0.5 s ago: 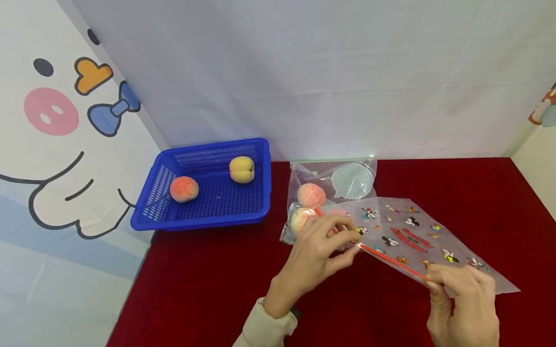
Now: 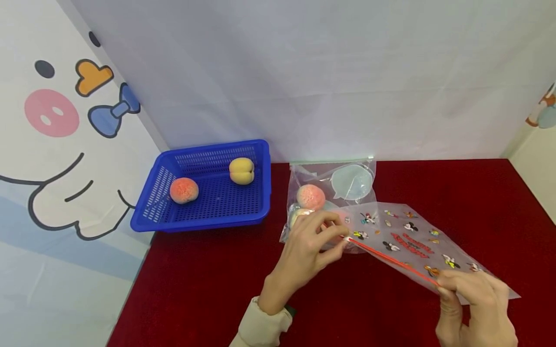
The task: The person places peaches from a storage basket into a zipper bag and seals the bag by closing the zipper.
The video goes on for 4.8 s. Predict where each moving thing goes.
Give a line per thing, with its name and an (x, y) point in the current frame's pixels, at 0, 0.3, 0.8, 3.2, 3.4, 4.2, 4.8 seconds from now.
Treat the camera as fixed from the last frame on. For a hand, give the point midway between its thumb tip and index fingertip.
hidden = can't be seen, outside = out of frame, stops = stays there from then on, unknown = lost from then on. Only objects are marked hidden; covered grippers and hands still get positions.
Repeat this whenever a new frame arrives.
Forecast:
cartoon-print zipper bag with red seal: (410, 247) (403, 250) (399, 253) (410, 263) (404, 264) (395, 269) (398, 264)
left hand: (339, 234) (337, 234) (337, 234) (318, 215) (316, 212) (328, 214) (332, 221)
right hand: (432, 276) (417, 279) (415, 288) unknown

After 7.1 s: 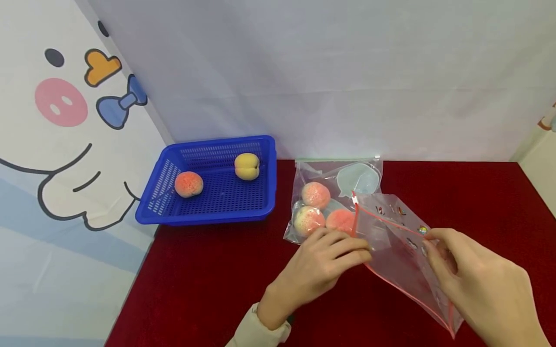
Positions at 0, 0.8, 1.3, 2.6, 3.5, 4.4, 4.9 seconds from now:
cartoon-print zipper bag with red seal: (405, 254) (399, 248) (398, 247) (396, 244) (398, 242) (395, 242) (393, 243)
yellow peach: (247, 167) (247, 167) (247, 167) (249, 166) (253, 170) (266, 167) (283, 176)
left hand: (354, 249) (277, 195) (254, 173) (251, 163) (256, 172) (268, 170) (285, 180)
right hand: (417, 239) (406, 233) (402, 235) (400, 232) (400, 229) (398, 233) (397, 234)

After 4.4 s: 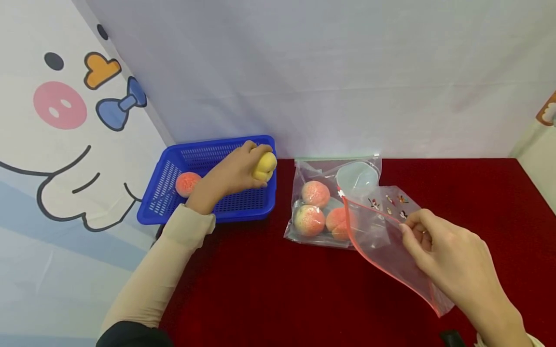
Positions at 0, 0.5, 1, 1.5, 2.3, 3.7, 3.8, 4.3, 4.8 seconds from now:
cartoon-print zipper bag with red seal: (393, 241) (391, 241) (390, 241) (390, 244) (399, 258) (398, 245) (396, 243) (398, 247) (395, 252)
yellow peach: (264, 167) (281, 176) (304, 195) (347, 221) (369, 243) (373, 258) (372, 258) (381, 256) (424, 271)
left hand: (267, 169) (283, 180) (308, 201) (345, 224) (362, 240) (362, 252) (361, 251) (362, 260) (347, 242)

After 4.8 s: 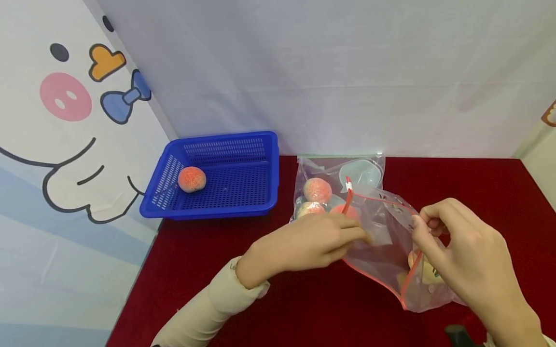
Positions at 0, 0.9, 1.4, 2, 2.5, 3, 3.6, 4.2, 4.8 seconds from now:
cartoon-print zipper bag with red seal: (398, 249) (396, 251) (395, 250) (391, 250) (397, 246) (402, 243) (414, 241) stops
left hand: (350, 238) (303, 205) (275, 191) (250, 184) (229, 174) (218, 175) (204, 174) (198, 171) (202, 175)
right hand: (409, 224) (407, 227) (404, 226) (400, 245) (399, 267) (414, 274) (433, 300) (444, 303) (451, 293)

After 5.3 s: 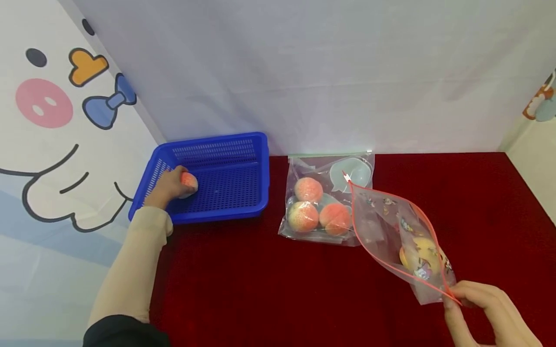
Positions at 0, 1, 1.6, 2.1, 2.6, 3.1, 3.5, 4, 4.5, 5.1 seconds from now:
cartoon-print zipper bag with red seal: (402, 241) (401, 242) (401, 242) (399, 242) (394, 242) (391, 242) (391, 242) stops
pink and cream peach: (186, 184) (209, 172) (245, 185) (275, 196) (305, 216) (325, 230) (337, 238) (347, 241) (349, 243) (364, 244)
left hand: (192, 179) (217, 168) (254, 182) (284, 199) (311, 221) (328, 232) (338, 240) (343, 241) (343, 246) (338, 247)
right hand: (436, 289) (433, 293) (434, 289) (430, 290) (409, 293) (394, 292) (388, 293) (381, 295) (371, 295) (384, 289)

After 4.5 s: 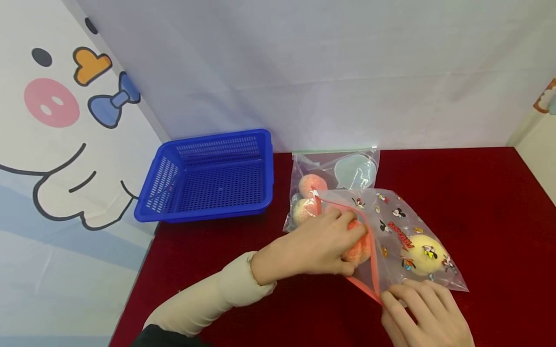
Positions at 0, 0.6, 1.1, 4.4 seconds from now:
cartoon-print zipper bag with red seal: (395, 242) (397, 246) (396, 248) (473, 213)
yellow peach: (424, 254) (424, 254) (424, 254) (463, 246)
pink and cream peach: (354, 242) (369, 243) (372, 245) (418, 235)
left hand: (348, 244) (342, 245) (316, 234) (405, 166)
right hand: (377, 293) (389, 288) (407, 287) unknown

